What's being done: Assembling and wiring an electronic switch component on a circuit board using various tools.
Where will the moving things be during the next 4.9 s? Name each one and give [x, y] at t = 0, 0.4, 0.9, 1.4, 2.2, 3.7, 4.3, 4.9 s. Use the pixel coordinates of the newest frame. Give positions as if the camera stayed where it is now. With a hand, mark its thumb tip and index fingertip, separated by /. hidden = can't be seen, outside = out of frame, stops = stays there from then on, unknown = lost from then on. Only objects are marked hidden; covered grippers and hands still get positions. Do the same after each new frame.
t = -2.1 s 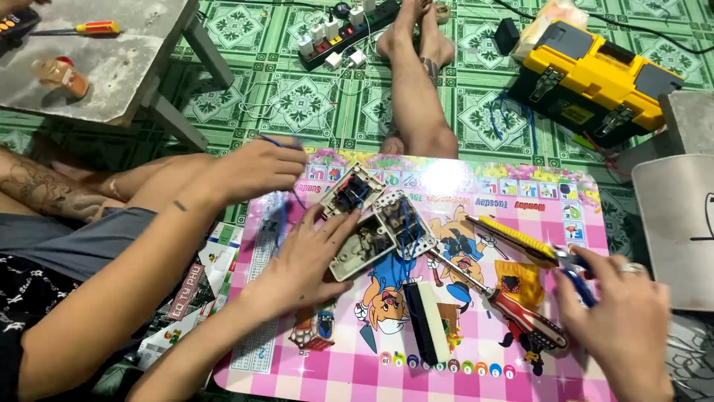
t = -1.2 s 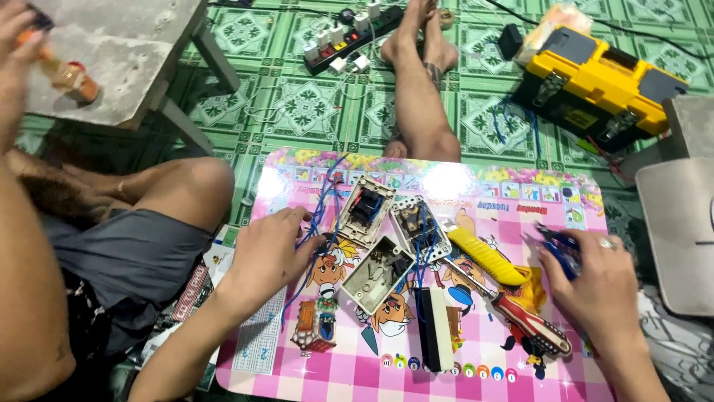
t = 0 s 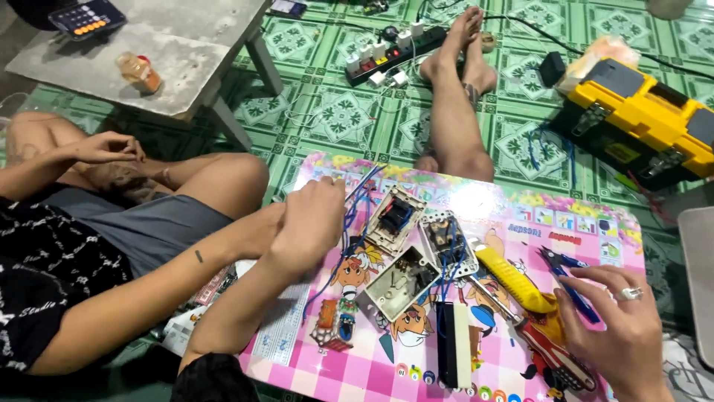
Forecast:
red and yellow screwdriver: [350, 192] [343, 198] [333, 192] [425, 223] [549, 263] [540, 275] stops
stars-and-stripes screwdriver: [547, 352] [547, 352] [547, 352] [547, 352] [547, 352] [661, 332] [600, 308] [499, 274]
left hand: [335, 203]/[339, 194] [316, 207]/[323, 221] [350, 191]/[356, 184] [495, 286]/[523, 272] [467, 292]/[470, 275] [399, 284]/[403, 275] [402, 291]/[411, 273] [405, 286]/[425, 276]
right hand: [560, 292]/[565, 278] [547, 280]/[554, 282] [568, 286]/[574, 278] [559, 303]/[554, 273] [601, 315]/[592, 297] [659, 330]/outside [531, 311]/[546, 280] [487, 301]/[508, 274]

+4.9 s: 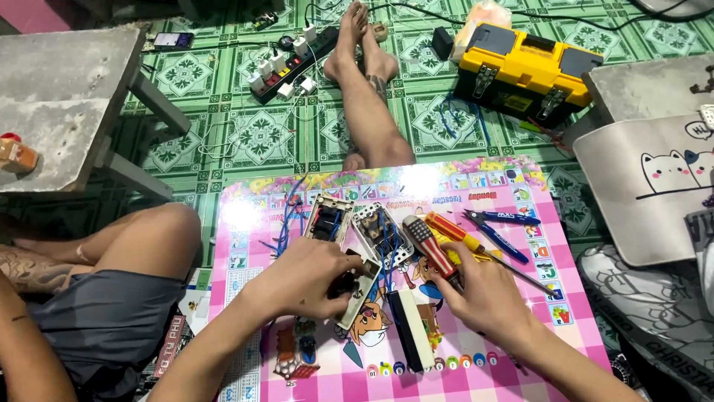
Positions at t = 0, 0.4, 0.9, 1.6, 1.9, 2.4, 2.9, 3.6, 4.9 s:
switch plate with red and blue wiring: [328, 221] [328, 221] [330, 223] [335, 224] [337, 231] [344, 232] [333, 220] [335, 214] [339, 215]
left hand: [348, 293]/[366, 276] [345, 251]/[349, 242] [349, 247]/[332, 214] [340, 228]/[341, 208] [335, 223]/[343, 209] [340, 231]/[346, 212] [334, 226]/[339, 204] [336, 223]/[341, 200] [335, 223]/[342, 209]

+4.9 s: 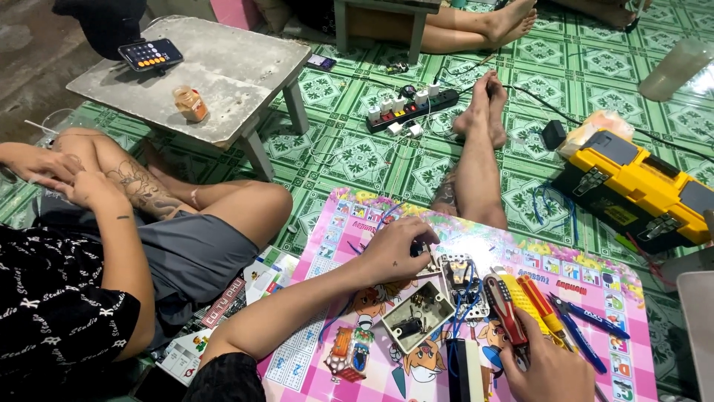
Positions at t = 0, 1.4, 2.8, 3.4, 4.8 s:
stars-and-stripes screwdriver: [505, 312] [500, 309] [493, 343] [495, 356] [495, 356]
switch plate with red and blue wiring: [423, 250] [440, 265] [400, 257] [420, 258] [537, 368]
left hand: [426, 254]/[435, 245] [466, 306]/[485, 274] [475, 330]/[489, 316] [421, 268]/[430, 238] [497, 366]/[557, 355]
right hand: [503, 344]/[519, 309] [510, 342]/[515, 313] [484, 367]/[505, 350] [554, 353]/[546, 332] [691, 350]/[676, 340]

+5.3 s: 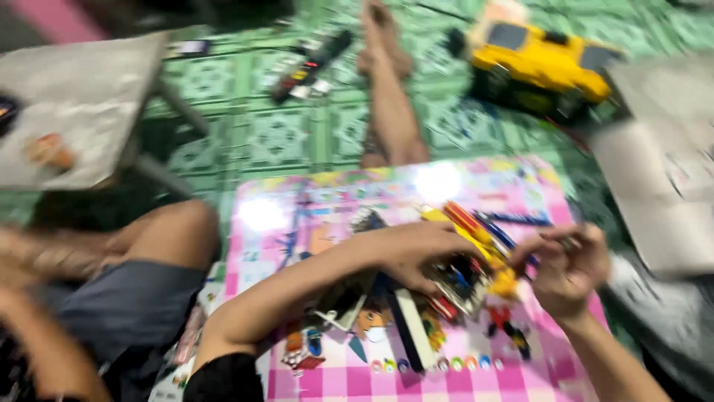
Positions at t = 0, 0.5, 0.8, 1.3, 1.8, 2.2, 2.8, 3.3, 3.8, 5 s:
switch plate with red and blue wiring: [460, 280] [459, 273] [457, 271] [408, 187] [394, 162] [391, 161] [412, 185] [418, 190] [413, 192] [364, 251]
long thin metal tool: [547, 246] [533, 253] [561, 258] [507, 256] [559, 187] [528, 155] [531, 151] [504, 164] [489, 168] [404, 220]
left hand: [434, 290]/[484, 261] [439, 289]/[467, 244] [439, 287]/[467, 245] [396, 203]/[407, 158] [384, 191]/[402, 128] [401, 191]/[395, 134] [416, 214]/[424, 156] [419, 214]/[423, 158] [420, 215]/[422, 162] [367, 270]/[364, 229]
right hand: [551, 239]/[551, 240] [544, 249]/[535, 237] [558, 250]/[558, 233] [510, 235]/[486, 210] [522, 181]/[483, 188] [467, 161]/[491, 139] [477, 150]/[509, 135] [454, 162]/[477, 164] [446, 166]/[459, 169] [382, 232]/[370, 224]

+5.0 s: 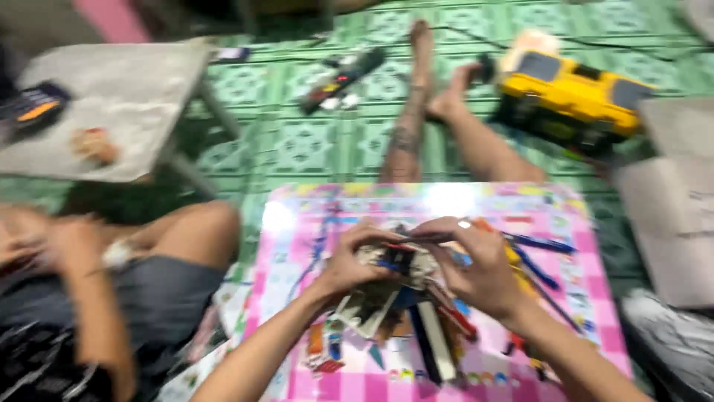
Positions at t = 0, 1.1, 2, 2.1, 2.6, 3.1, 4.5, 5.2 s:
switch plate with red and blue wiring: [396, 261] [396, 258] [398, 256] [399, 257] [396, 254] [395, 258] [411, 259] [413, 257]
long thin metal tool: [446, 234] [486, 243] [477, 249] [473, 245] [469, 251] [481, 254] [413, 229] [407, 236]
left hand: [397, 280]/[397, 240] [397, 277]/[392, 237] [402, 277]/[400, 236] [405, 276]/[400, 236] [406, 275]/[397, 234] [399, 275]/[395, 236] [417, 276]/[412, 239] [419, 275]/[411, 237]
right hand: [423, 244]/[414, 235] [497, 250]/[494, 251] [484, 255]/[473, 259] [482, 254]/[472, 258] [475, 265]/[466, 266] [491, 261]/[480, 264] [425, 231]/[414, 216] [416, 229]/[397, 223]

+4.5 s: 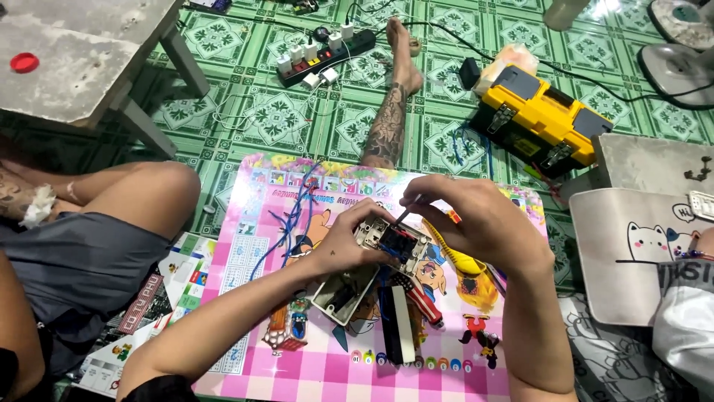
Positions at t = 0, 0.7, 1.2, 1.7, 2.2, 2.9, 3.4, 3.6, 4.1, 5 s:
long thin metal tool: [407, 210] [406, 214] [407, 211] [406, 213] [405, 214] [413, 216] [410, 211] [408, 215] [419, 214] [423, 198]
right hand: [418, 214]/[412, 197] [416, 210]/[400, 200] [421, 196]/[410, 189] [422, 203]/[416, 205] [422, 211]/[415, 211] [428, 212]/[414, 201] [424, 207]/[410, 182] [422, 209]/[406, 196] [420, 213]/[408, 191] [412, 233]/[411, 225]

